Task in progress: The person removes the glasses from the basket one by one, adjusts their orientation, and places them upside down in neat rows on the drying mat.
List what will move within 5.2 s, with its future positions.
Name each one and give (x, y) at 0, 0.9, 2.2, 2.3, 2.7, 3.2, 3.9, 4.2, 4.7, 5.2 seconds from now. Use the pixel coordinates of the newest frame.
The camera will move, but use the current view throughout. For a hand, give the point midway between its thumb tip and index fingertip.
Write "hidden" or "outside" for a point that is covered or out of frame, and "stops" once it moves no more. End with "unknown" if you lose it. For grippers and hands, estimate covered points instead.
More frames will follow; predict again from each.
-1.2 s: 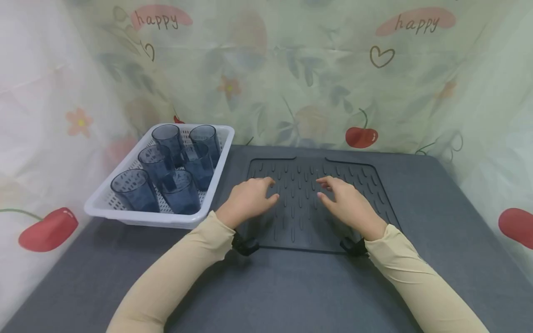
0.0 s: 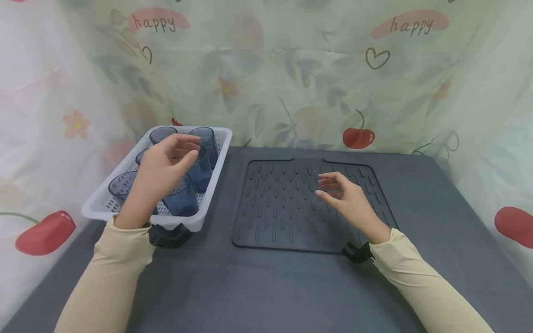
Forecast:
blue translucent glass: (127, 191) (127, 191) (136, 194) (136, 194) (136, 194) (133, 192) (123, 171) (125, 159) (157, 150) (202, 149)
left hand: (202, 146) (135, 162) (140, 182) (141, 182) (142, 182) (138, 180) (123, 150) (125, 140) (154, 132) (196, 136)

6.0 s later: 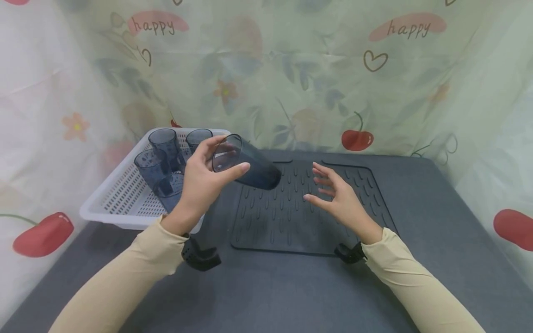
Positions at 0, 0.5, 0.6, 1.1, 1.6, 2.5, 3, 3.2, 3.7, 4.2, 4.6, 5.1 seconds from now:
blue translucent glass: (247, 163) (267, 171) (270, 172) (279, 176) (285, 177) (292, 188) (294, 189) (296, 188) (299, 185) (308, 179) (321, 169) (342, 155)
left hand: (237, 151) (256, 158) (258, 159) (269, 163) (275, 165) (274, 188) (285, 201) (288, 201) (278, 199) (266, 208) (263, 212) (262, 212)
right hand: (307, 180) (300, 180) (298, 180) (292, 182) (292, 185) (305, 183) (302, 173) (300, 172) (304, 168) (312, 163) (325, 153) (344, 138)

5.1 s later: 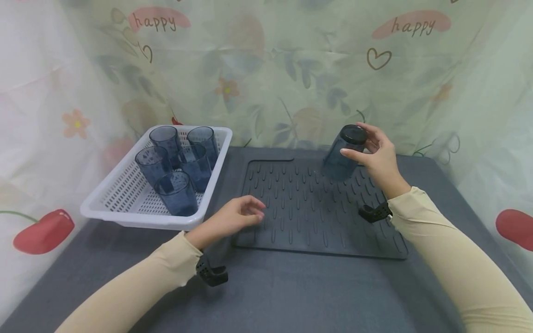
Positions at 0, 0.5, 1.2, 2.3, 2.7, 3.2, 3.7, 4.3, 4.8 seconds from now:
blue translucent glass: (345, 154) (352, 158) (354, 167) (356, 170) stops
left hand: (263, 211) (263, 211) (263, 210) (266, 210) (267, 210) (266, 205) (249, 172) (199, 145) (167, 149)
right hand: (346, 137) (353, 142) (354, 149) (357, 155) stops

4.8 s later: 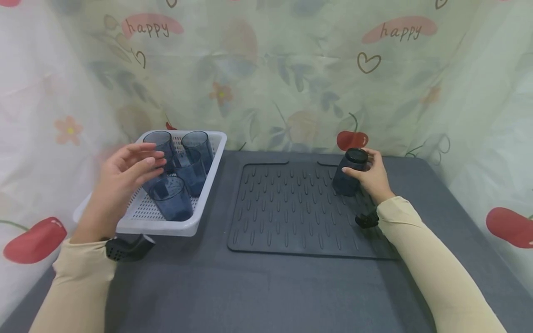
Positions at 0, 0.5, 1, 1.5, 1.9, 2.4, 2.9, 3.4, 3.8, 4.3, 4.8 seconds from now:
left hand: (160, 154) (159, 169) (166, 177) (172, 182) (178, 185) (179, 187) (180, 188) (180, 189) (180, 188) (179, 189) (173, 184)

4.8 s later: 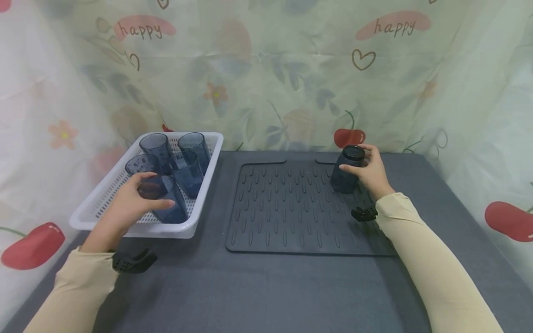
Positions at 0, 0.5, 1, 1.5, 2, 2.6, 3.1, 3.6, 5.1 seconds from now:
blue translucent glass: (165, 199) (160, 190) (158, 175) (174, 166) (198, 165) (221, 167) (243, 174) (257, 177) (272, 180)
left hand: (170, 186) (166, 174) (159, 162) (168, 156) (188, 156) (211, 160) (229, 166) (242, 169) (256, 171)
right hand: (348, 155) (347, 155) (346, 152) (347, 144) (348, 136) (335, 135) (324, 141) (310, 157) (285, 183)

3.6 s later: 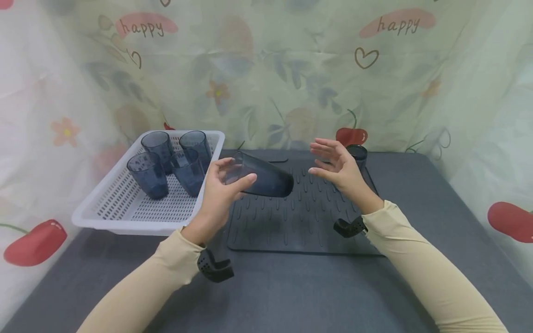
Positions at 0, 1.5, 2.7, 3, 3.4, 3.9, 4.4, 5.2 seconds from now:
blue translucent glass: (258, 176) (274, 179) (278, 181) (280, 184) (285, 188) (289, 190) (289, 190) (294, 187)
left hand: (244, 167) (258, 170) (260, 172) (263, 181) (273, 192) (284, 198) (285, 200) (270, 199)
right hand: (312, 156) (287, 182) (291, 181) (295, 177) (299, 170) (293, 172) (292, 172) (298, 170)

